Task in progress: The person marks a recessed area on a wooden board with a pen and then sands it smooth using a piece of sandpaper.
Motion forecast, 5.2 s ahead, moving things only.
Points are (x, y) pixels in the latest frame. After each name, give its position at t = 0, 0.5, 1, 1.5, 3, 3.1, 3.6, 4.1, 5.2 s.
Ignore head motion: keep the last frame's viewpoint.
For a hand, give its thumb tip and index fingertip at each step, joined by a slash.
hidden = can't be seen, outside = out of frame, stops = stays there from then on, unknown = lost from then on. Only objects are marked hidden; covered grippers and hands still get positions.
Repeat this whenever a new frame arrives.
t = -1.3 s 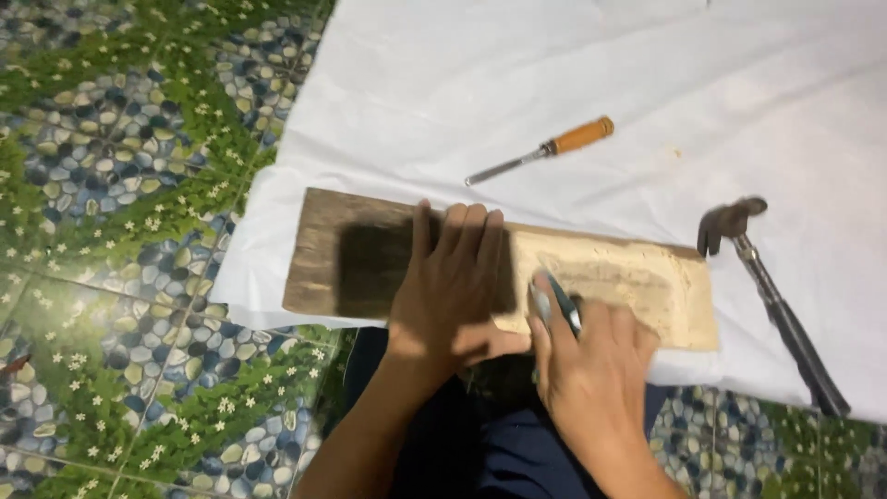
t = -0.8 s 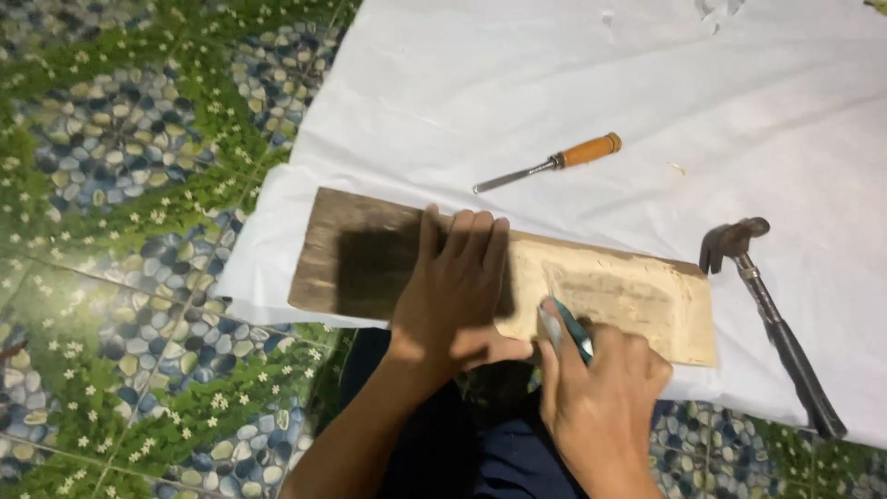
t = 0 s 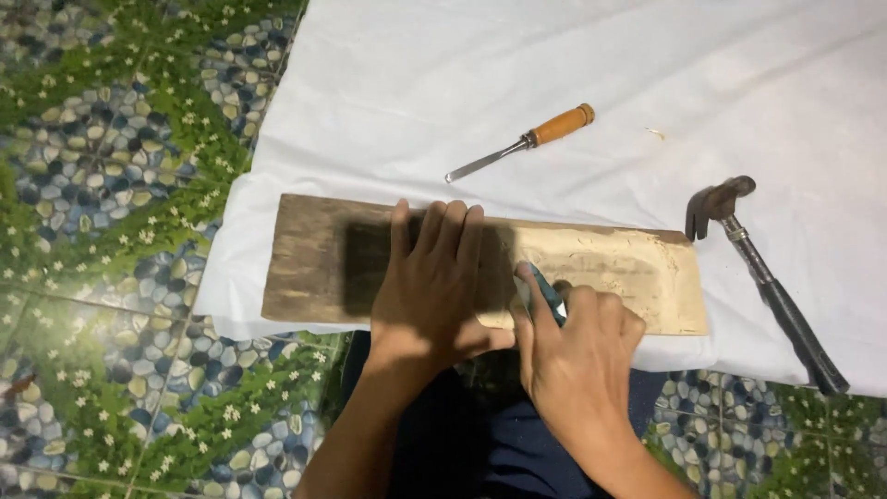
folded teal and grey sandpaper: (542, 295) (549, 322) (534, 297) (546, 313) (542, 310) (540, 284) (545, 319) (532, 297) (530, 284)
left hand: (514, 337)/(475, 210) (481, 345)/(470, 205) (476, 340)/(473, 216) (493, 346)/(469, 209) (479, 341)/(477, 208) (496, 335)/(471, 201) (516, 341)/(465, 206) (476, 340)/(469, 211) (514, 341)/(466, 208)
right hand: (518, 310)/(528, 259) (530, 344)/(536, 294) (511, 316)/(520, 267) (526, 336)/(529, 284) (521, 327)/(524, 282) (516, 304)/(526, 255) (525, 340)/(528, 292) (507, 314)/(517, 267) (508, 307)/(516, 321)

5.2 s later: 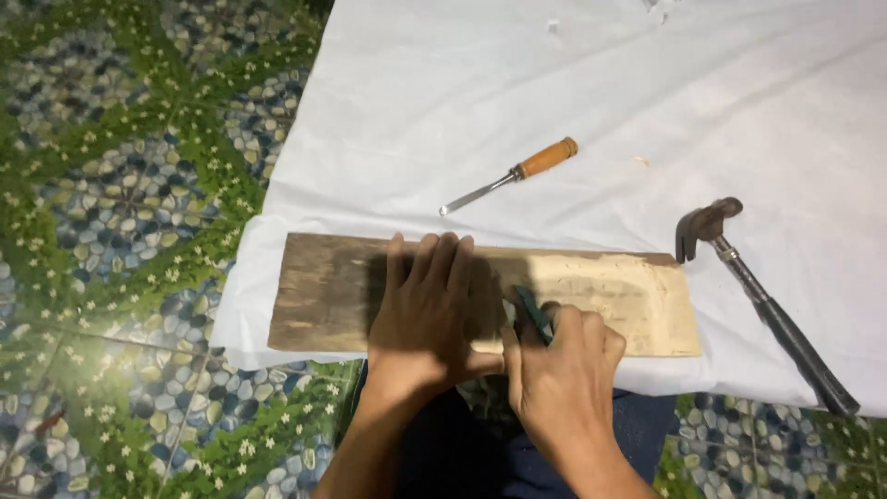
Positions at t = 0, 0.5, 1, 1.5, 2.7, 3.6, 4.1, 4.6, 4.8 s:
folded teal and grey sandpaper: (527, 315) (538, 342) (528, 330) (519, 310) (534, 341) (728, 326) (701, 324) (716, 323) (723, 323)
chisel with orange handle: (511, 176) (511, 176) (511, 176) (511, 176) (511, 176) (511, 176) (511, 176) (511, 176) (510, 200)
left hand: (516, 372)/(461, 245) (503, 377)/(462, 244) (515, 373)/(463, 245) (471, 317)/(471, 257) (508, 376)/(464, 246) (495, 374)/(481, 280) (485, 387)/(481, 382) (486, 360)/(477, 359) (472, 341)/(472, 326)
right hand: (505, 338)/(516, 351) (522, 364)/(530, 331) (506, 357)/(521, 366) (503, 364)/(495, 344) (519, 364)/(527, 369) (739, 340)/(725, 327) (711, 343)/(729, 319) (527, 235)/(503, 187) (516, 204)/(510, 182)

